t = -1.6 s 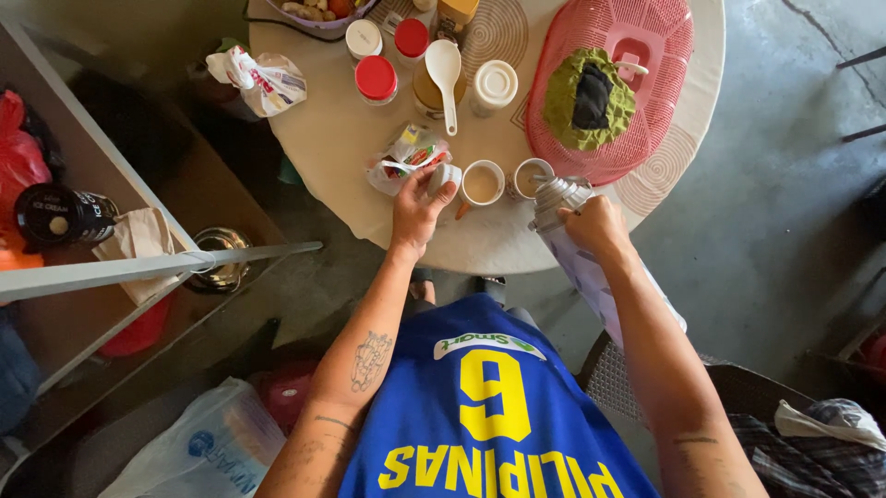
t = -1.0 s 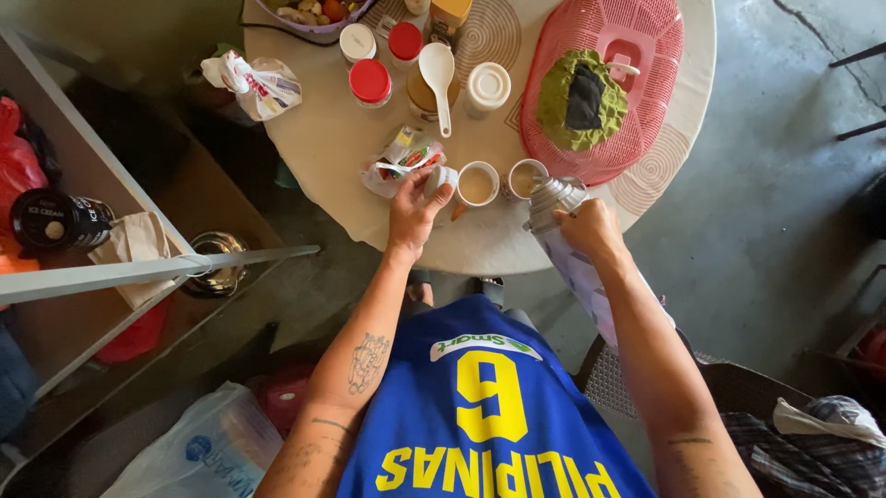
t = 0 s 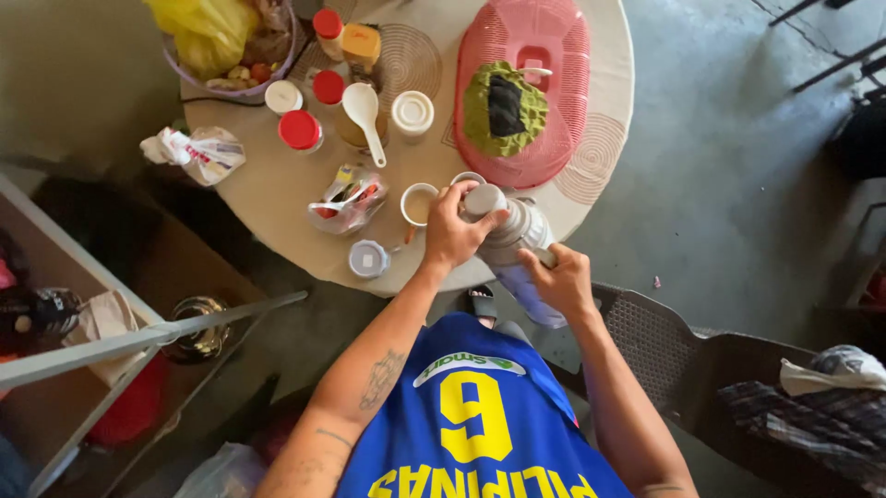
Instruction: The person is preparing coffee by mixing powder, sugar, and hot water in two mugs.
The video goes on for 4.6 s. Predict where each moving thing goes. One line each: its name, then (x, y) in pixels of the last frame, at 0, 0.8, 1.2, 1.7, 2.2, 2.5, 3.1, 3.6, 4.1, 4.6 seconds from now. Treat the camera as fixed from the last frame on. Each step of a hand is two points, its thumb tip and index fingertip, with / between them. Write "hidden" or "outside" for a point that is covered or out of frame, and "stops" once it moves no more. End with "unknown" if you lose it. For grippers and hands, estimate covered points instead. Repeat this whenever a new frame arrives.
grey patterned thermos flask: (523, 256) (501, 283) (502, 294) (504, 32) outside (419, 38) (424, 46) (429, 49) (425, 36) (425, 36)
small grey thermos stopper: (482, 202) (460, 283) (411, 406) (445, 10) outside outside outside outside outside outside
grey thermos cup lid: (367, 259) (367, 259) (367, 259) (367, 259) (367, 259) (367, 259) (367, 259) (367, 259) (368, 266) (380, 103)
left hand: (506, 214)/(479, 187) (481, 298)/(471, 255) (424, 418)/(440, 412) outside outside outside outside outside (394, 288)/(365, 249) (396, 121)/(354, 67)
right hand: (521, 253)/(542, 270) (510, 317)/(532, 327) (510, 337)/(571, 326) (538, 32)/(584, 51) outside outside/(448, 24) (442, 21)/(459, 48) (459, 25)/(461, 47) (485, 31)/(490, 29) (469, 65)/(496, 24)

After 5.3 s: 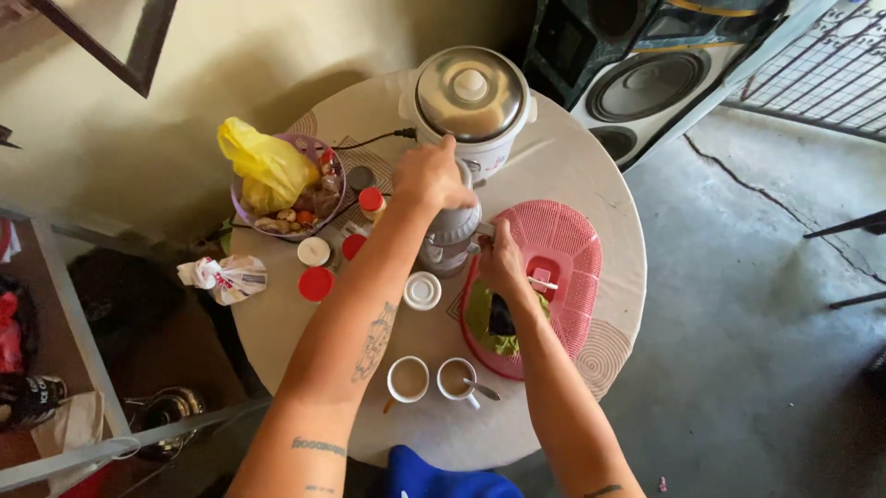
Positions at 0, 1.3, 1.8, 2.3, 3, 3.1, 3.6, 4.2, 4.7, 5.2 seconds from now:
metal teaspoon: (482, 389) (482, 389) (482, 389) (472, 387) (478, 391) (477, 392) (478, 391) (473, 400) (480, 396) (472, 405)
left hand: (467, 203)/(441, 145) (455, 217)/(473, 162) (400, 377)/(382, 338) (394, 406)/(378, 368) (395, 409)/(376, 381) (394, 410)/(377, 383) (395, 410)/(377, 382) (399, 406)/(382, 377) stops
right hand: (482, 236)/(491, 225) (490, 235)/(493, 217) (533, 376)/(534, 373) (477, 358)/(480, 350) (480, 358)/(485, 359) (481, 357)/(480, 353) (486, 351)/(489, 349) (476, 362)/(479, 354) (487, 358)/(492, 356) (476, 372)/(478, 365)

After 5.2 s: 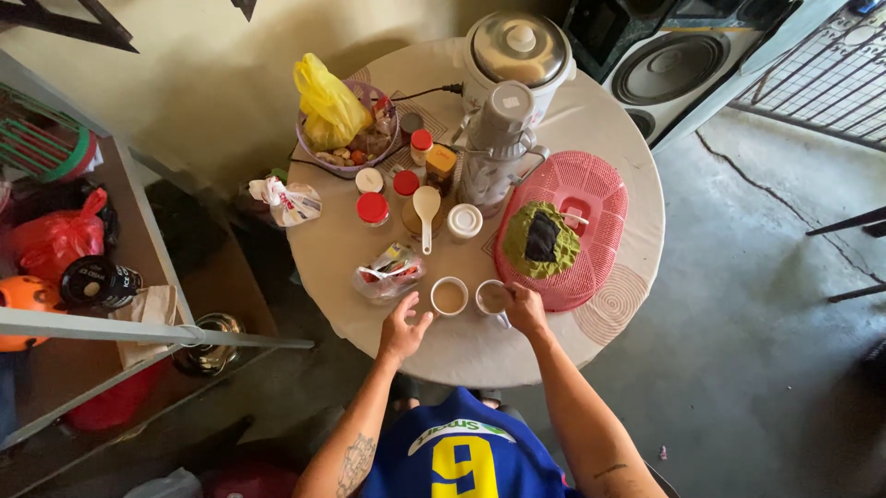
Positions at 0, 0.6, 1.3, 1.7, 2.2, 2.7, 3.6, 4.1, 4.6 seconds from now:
right hand: (502, 290)/(503, 287) (511, 282)/(513, 284) (502, 289)/(502, 284) (502, 288)/(502, 283) (511, 279)/(516, 285) (497, 284)/(498, 279) (499, 285)/(502, 282) (511, 274)/(515, 278) (498, 282)/(498, 279)

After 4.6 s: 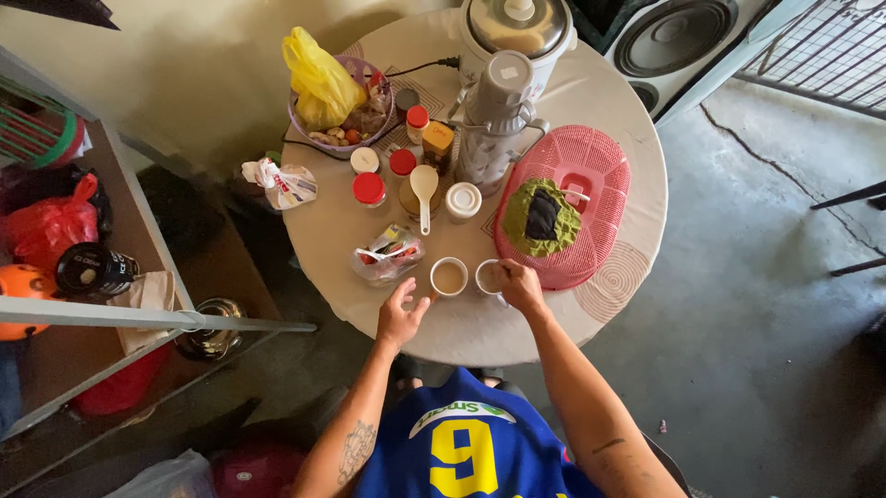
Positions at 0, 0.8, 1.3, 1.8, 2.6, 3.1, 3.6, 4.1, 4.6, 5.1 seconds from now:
right hand: (496, 267)/(496, 265) (507, 258)/(508, 255) (507, 262)/(510, 265) (511, 258)/(515, 259) (504, 261)/(506, 259) (512, 262)/(513, 265) (517, 259)/(519, 258) (511, 258)/(514, 257) (502, 263)/(505, 259) (510, 257)/(511, 259)

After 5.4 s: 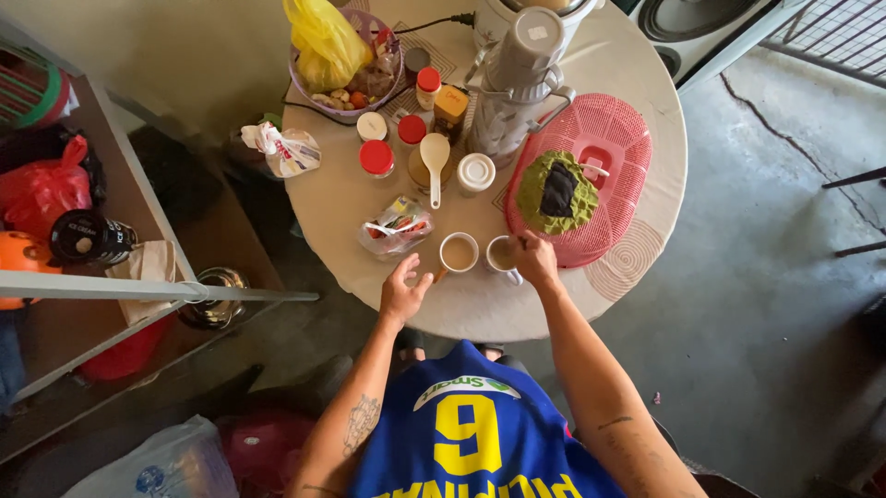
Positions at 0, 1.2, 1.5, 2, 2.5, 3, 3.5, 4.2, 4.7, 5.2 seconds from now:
left hand: (430, 275)/(415, 253) (430, 277)/(414, 253) (429, 276)/(415, 253) (427, 276)/(413, 253) (418, 311)/(400, 285) (423, 312)/(402, 287) stops

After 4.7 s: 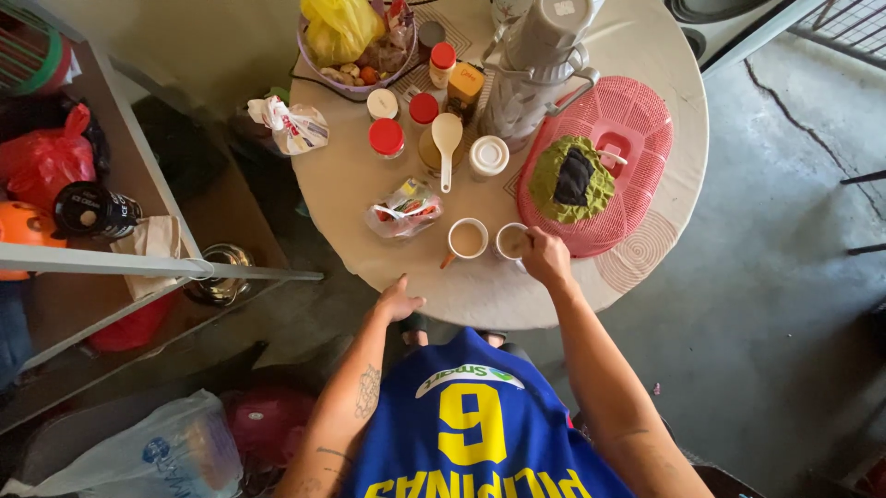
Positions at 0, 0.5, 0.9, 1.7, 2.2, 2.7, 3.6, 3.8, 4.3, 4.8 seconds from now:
metal teaspoon: (519, 243) (504, 230) (471, 227) (480, 227) (484, 226) (479, 227) (476, 234) (484, 232) (477, 233) (484, 230)
right hand: (523, 235)/(525, 235) (523, 233)/(522, 228) (479, 222)/(480, 220) (482, 218)/(482, 217) (488, 218)/(488, 218) (483, 221)/(482, 217) (482, 226)/(483, 225) (488, 218)/(488, 219) (483, 227)/(482, 224) (489, 218)/(490, 219)

